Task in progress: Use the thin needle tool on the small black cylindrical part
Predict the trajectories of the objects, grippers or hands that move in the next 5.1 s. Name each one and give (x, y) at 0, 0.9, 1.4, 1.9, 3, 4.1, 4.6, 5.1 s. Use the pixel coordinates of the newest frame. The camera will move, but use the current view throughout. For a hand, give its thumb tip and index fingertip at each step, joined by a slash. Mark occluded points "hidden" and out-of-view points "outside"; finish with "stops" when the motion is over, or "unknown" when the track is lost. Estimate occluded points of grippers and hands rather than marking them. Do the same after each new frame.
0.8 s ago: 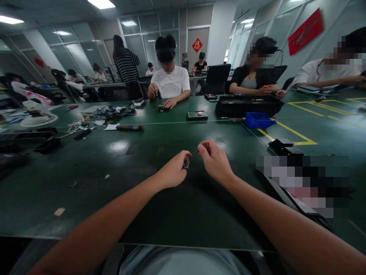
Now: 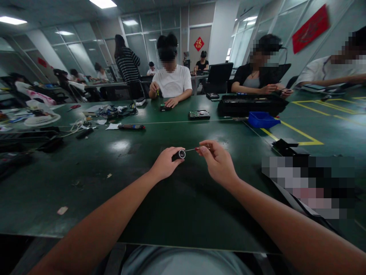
small black cylindrical part: (180, 154) (180, 157) (180, 159) (178, 155) (161, 143) hidden hidden (77, 144)
small round metal cap: hidden hidden (184, 159) (188, 170) hidden hidden hidden hidden
left hand: (183, 159)/(185, 149) (183, 160)/(187, 151) (182, 161)/(187, 153) (182, 159)/(183, 152) (167, 144)/(168, 144) unknown

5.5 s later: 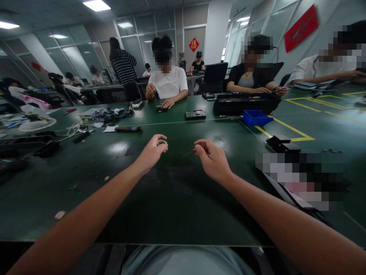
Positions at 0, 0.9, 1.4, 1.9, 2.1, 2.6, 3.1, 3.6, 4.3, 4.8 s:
small black cylindrical part: (162, 144) (180, 158) stops
left hand: (167, 147)/(167, 139) (186, 162)/(188, 152) (186, 164)/(187, 153) stops
right hand: (197, 146)/(194, 145) (203, 143)/(199, 144) (196, 144)/(203, 152) (202, 145)/(198, 147) (201, 144)/(198, 147) (202, 145)/(197, 143) (201, 142)/(198, 145) (207, 136)/(204, 144) (198, 141)/(201, 150) (195, 145)/(203, 153)

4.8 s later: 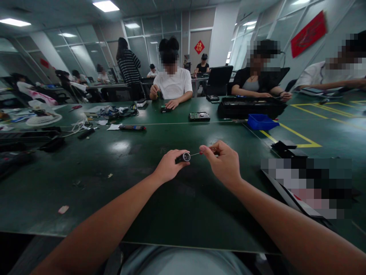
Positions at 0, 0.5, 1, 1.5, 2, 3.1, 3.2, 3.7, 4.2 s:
right hand: (201, 146)/(208, 155) (204, 150)/(201, 153) (206, 146)/(200, 148) (205, 147)/(200, 152) (204, 147)/(200, 150) (206, 146)/(202, 149) (206, 146)/(203, 144) (212, 140)/(208, 146) (208, 142)/(205, 144)

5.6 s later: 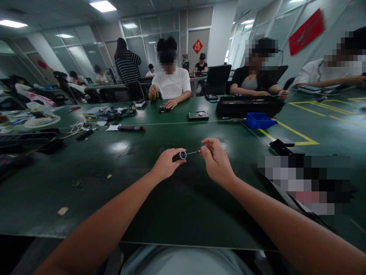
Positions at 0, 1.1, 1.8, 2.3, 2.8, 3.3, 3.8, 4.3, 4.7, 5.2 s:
right hand: (203, 147)/(202, 143) (209, 140)/(205, 145) (203, 145)/(200, 147) (203, 145)/(200, 147) (205, 143)/(202, 146) (198, 146)/(201, 152) (202, 146)/(198, 150) (202, 146)/(199, 145) (210, 138)/(206, 146) (208, 140)/(204, 144)

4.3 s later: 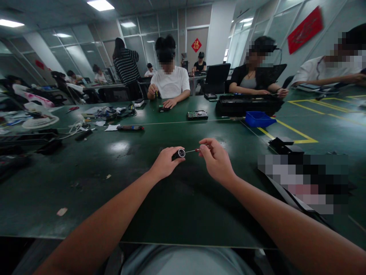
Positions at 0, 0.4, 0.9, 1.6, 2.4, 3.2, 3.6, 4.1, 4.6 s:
small black cylindrical part: (178, 154) (181, 154) (181, 155) (181, 157) (181, 156) (177, 150) (177, 151) (184, 162) (167, 145)
small round metal cap: hidden hidden hidden hidden (184, 155) (187, 161) (187, 161) (188, 162) hidden
left hand: (184, 159)/(185, 150) (185, 159)/(187, 150) (186, 160)/(186, 151) (186, 163)/(187, 153) (185, 161)/(187, 153) (183, 155)/(183, 148) (185, 152)/(183, 151) (190, 166)/(189, 159) (176, 143)/(176, 142)
right hand: (201, 145)/(198, 144) (208, 137)/(205, 145) (207, 139)/(203, 143) (201, 144)/(200, 150) (209, 138)/(206, 143) (205, 140)/(203, 146) stops

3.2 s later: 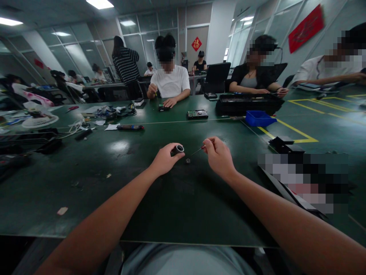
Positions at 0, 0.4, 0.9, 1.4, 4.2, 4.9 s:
small black cylindrical part: (177, 150) (177, 151) (184, 161) (167, 145) hidden hidden
left hand: (184, 154)/(183, 147) (186, 151)/(183, 150) (190, 165)/(189, 159) (176, 142)/(177, 142) unknown

